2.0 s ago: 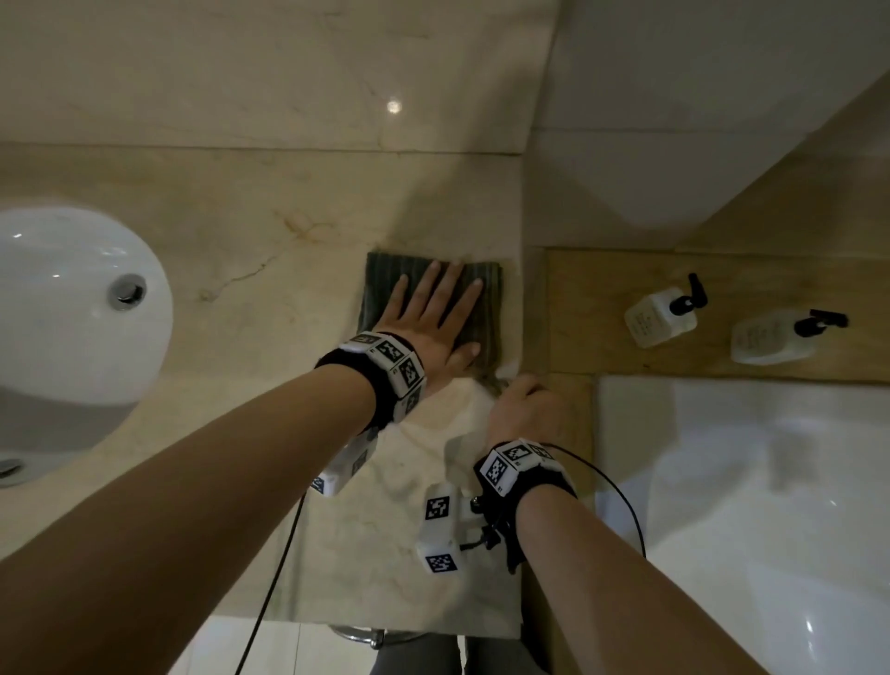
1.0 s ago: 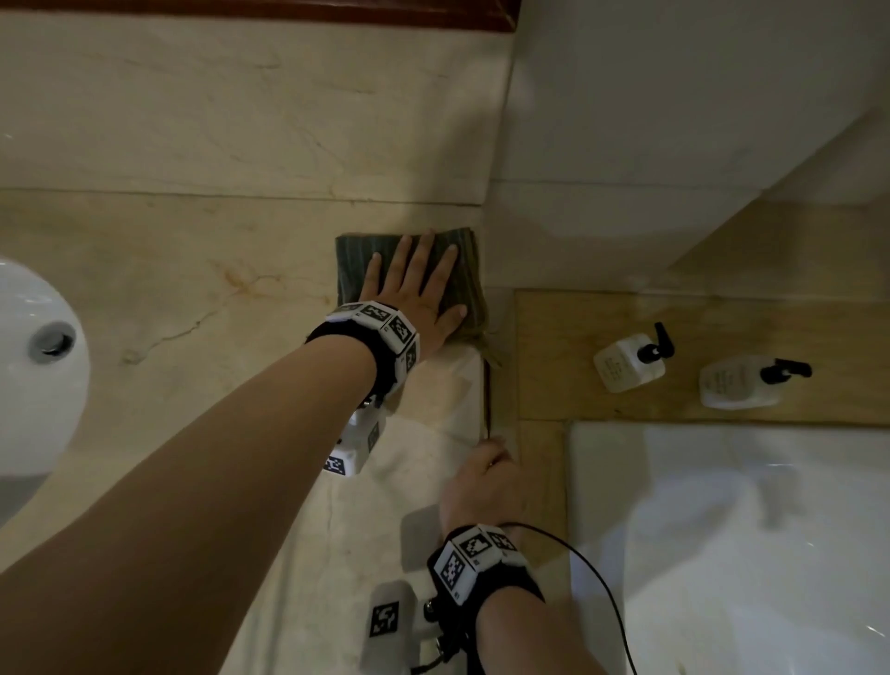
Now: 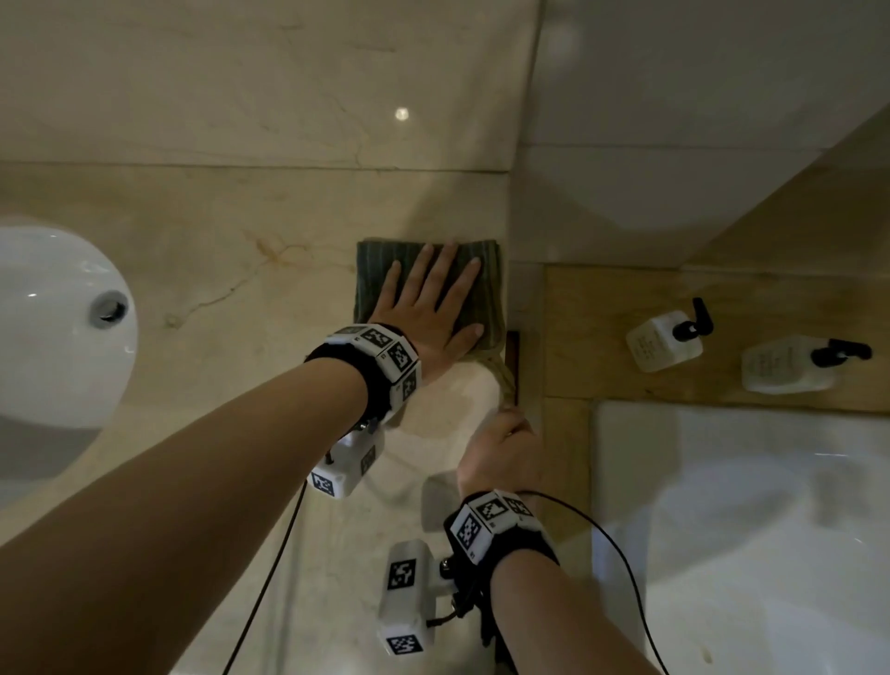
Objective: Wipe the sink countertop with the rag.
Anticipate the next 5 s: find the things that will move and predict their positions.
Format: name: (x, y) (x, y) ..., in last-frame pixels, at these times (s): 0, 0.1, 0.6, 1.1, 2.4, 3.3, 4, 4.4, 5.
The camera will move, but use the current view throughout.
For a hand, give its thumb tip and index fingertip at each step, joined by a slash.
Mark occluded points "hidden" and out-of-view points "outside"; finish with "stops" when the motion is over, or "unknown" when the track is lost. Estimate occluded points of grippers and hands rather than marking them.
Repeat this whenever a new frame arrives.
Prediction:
dark green striped rag: (428, 296) (433, 284) (443, 242) (443, 241) (357, 250) (329, 247) (327, 261) (304, 220) (298, 214)
left hand: (480, 321)/(474, 259) (485, 308)/(477, 245) (498, 258)/(485, 199) (490, 259)/(482, 205) (398, 277)/(401, 221) (371, 273)/(368, 217) (368, 289)/(368, 232) (347, 240)/(343, 189) (341, 231)/(338, 182)
right hand: (519, 407)/(478, 430) (520, 406)/(483, 429) (519, 406)/(480, 431) (520, 405)/(481, 425) (490, 319)/(539, 305) (501, 318)/(516, 313) (504, 318)/(521, 310) (493, 311)/(519, 305) (512, 315)/(534, 311)

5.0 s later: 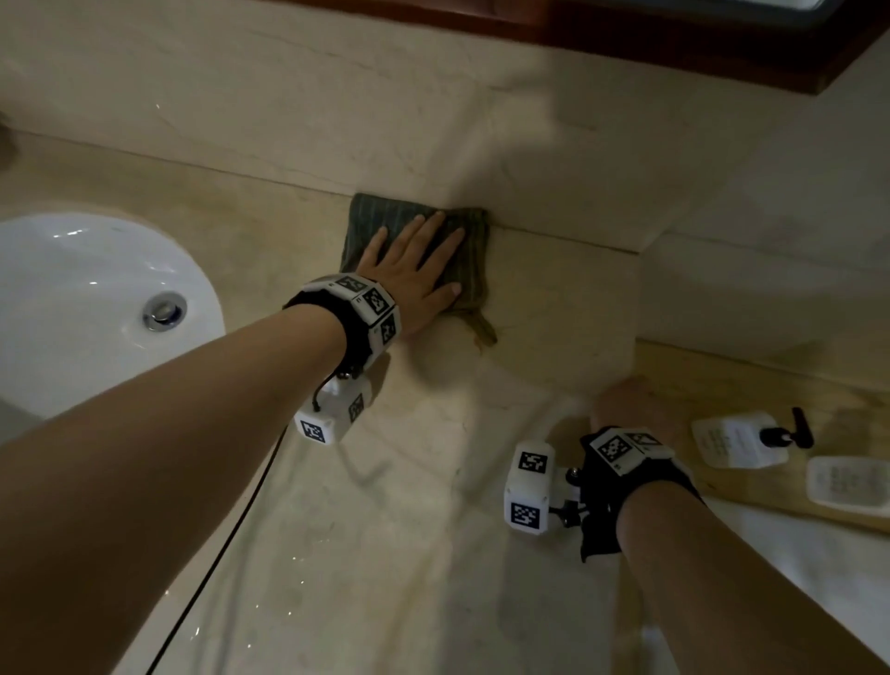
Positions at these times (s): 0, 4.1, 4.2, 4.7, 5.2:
dark green striped rag: (414, 255) (397, 299) (395, 300) (393, 305) (365, 372)
left hand: (457, 281)/(461, 229) (436, 339)/(446, 282) (435, 338)/(445, 280) (434, 346)/(442, 286) (408, 416)/(417, 349)
right hand: (616, 396)/(634, 393) (624, 403)/(662, 376) (613, 392)/(666, 360) (514, 412)/(567, 368) (515, 418)/(566, 369)

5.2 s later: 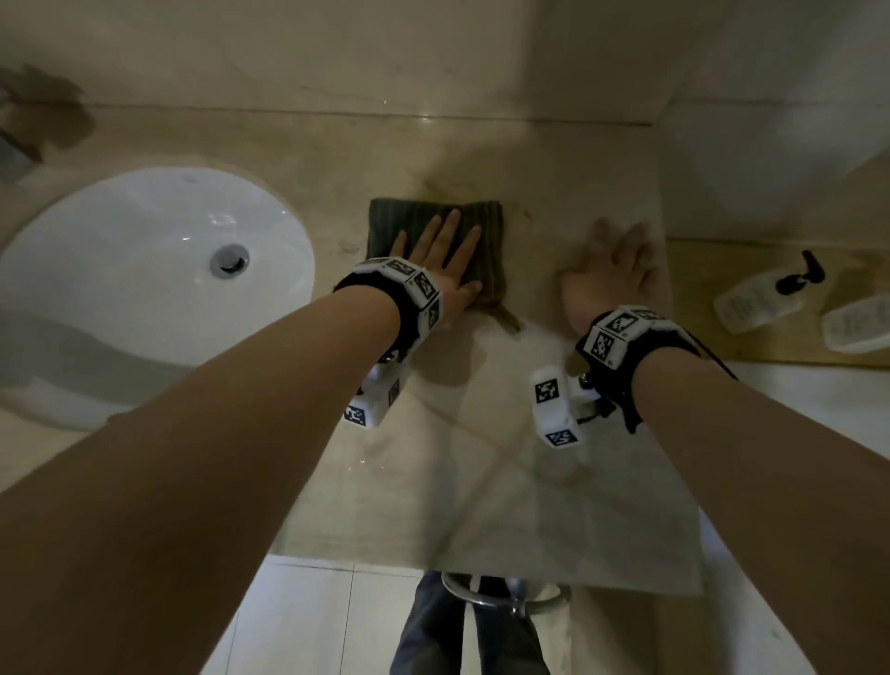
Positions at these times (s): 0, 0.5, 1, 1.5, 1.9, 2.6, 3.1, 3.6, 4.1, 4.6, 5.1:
dark green striped rag: (435, 253) (468, 337) (471, 322) (452, 360) (467, 463) (373, 434) (373, 428) (331, 486) (329, 427) (336, 481) (346, 382)
left hand: (479, 284)/(476, 229) (522, 367)/(516, 304) (523, 353)/(516, 294) (499, 399)/(501, 336) (515, 514)/(514, 442) (429, 465)/(420, 397) (428, 456)/(418, 390) (387, 510)/(377, 443) (385, 441)/(370, 383) (394, 503)/(379, 436) (398, 409)/(391, 347)
right hand: (569, 271)/(606, 224) (568, 272)/(599, 224) (568, 315)/(586, 265) (560, 364)/(573, 304) (564, 366)/(572, 306) (563, 362)/(574, 306) (520, 426)/(532, 359) (446, 501)/(469, 432) stops

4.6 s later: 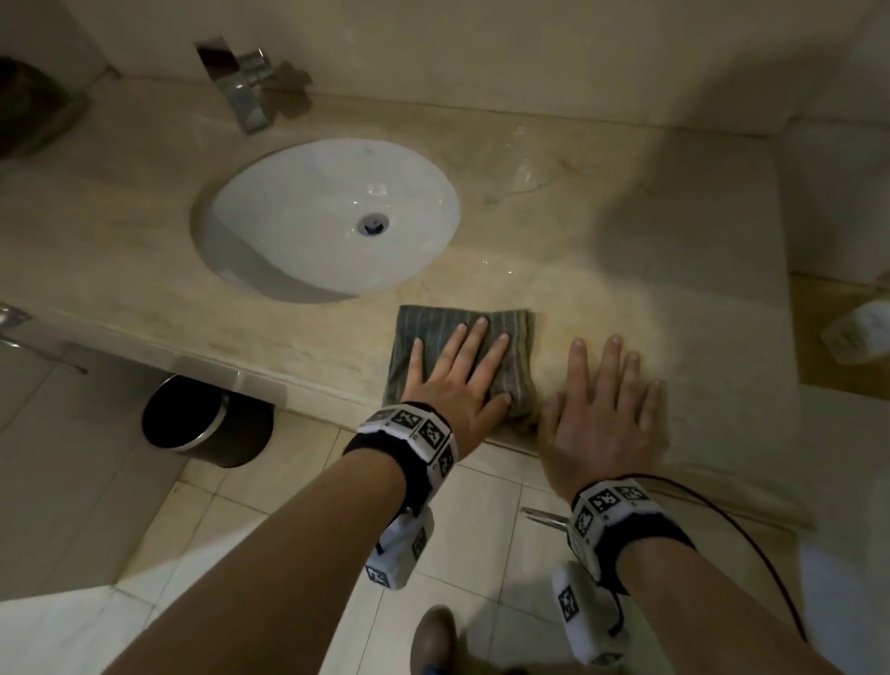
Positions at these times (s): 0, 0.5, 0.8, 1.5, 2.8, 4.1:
dark green striped rag: (462, 363) (478, 295) (475, 304) (465, 340) (454, 339) (473, 303)
left hand: (508, 391)/(504, 333) (519, 322)/(520, 273) (517, 336)/(520, 284) (507, 378)/(514, 321) (491, 378)/(502, 322) (518, 331)/(517, 283)

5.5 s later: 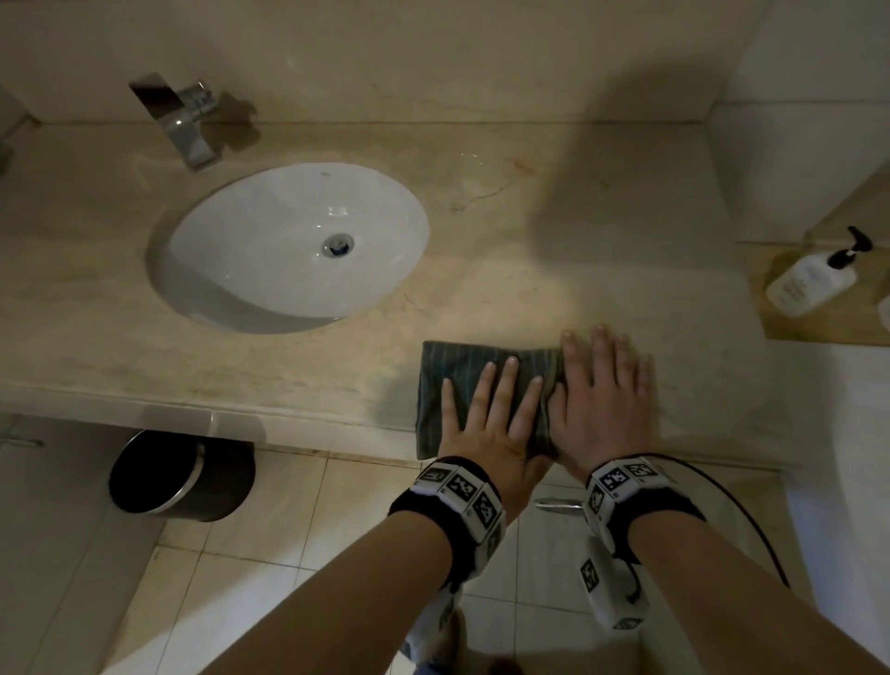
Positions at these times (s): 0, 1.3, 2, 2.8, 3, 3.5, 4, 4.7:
dark green striped rag: (488, 399) (310, 365) (422, 368) (552, 369) (559, 324) (561, 294) (550, 371) (551, 289)
left hand: (551, 449)/(535, 374) (357, 377)/(348, 332) (475, 386)/(461, 335) (618, 396)/(600, 338) (622, 349)/(601, 299) (621, 314)/(602, 269) (610, 403)/(596, 344) (612, 313)/(592, 268)
right hand: (557, 385)/(569, 339) (558, 390)/(572, 345) (562, 381)/(572, 336) (666, 388)/(683, 347) (663, 388)/(681, 350) (660, 391)/(679, 344) stops

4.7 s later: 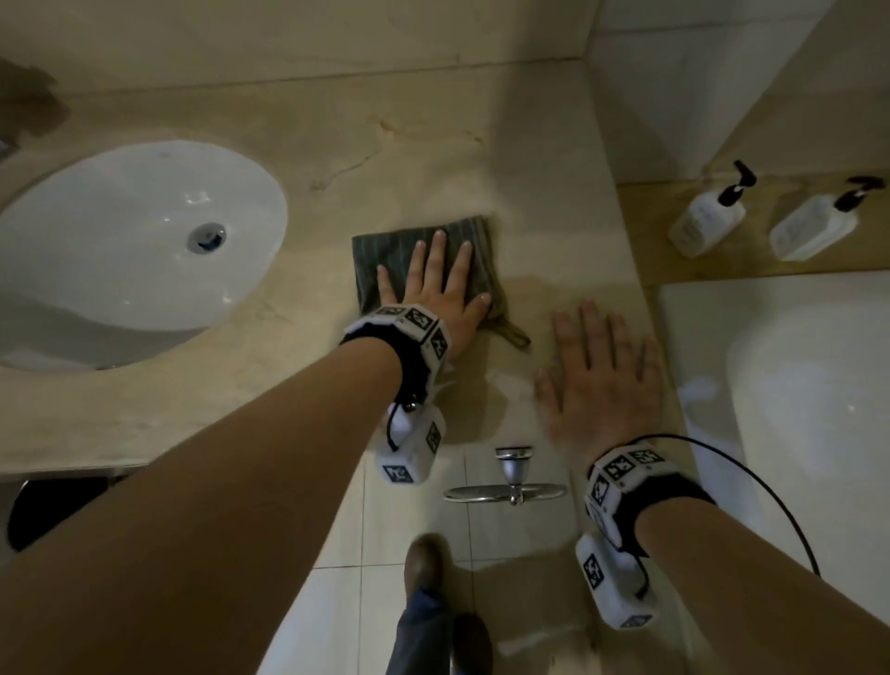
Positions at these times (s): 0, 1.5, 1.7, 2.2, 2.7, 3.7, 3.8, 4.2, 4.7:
dark green striped rag: (424, 274) (384, 226) (370, 194) (360, 179) (344, 192) (325, 125) (324, 135) (326, 178) (314, 156)
left hand: (489, 294)/(467, 244) (438, 235)/(421, 189) (421, 207)/(404, 166) (409, 190)/(392, 147) (393, 202)/(380, 156) (371, 129)/(358, 94) (370, 141)/(355, 103) (377, 187)/(357, 145) (360, 165)/(345, 122)
right hand: (541, 372)/(564, 315) (468, 225)/(466, 189) (444, 215)/(452, 169) (427, 190)/(447, 151) (393, 143)/(413, 111) (390, 152)/(413, 111) (391, 152)/(412, 110) (394, 139)/(412, 110) (371, 121)/(398, 95)

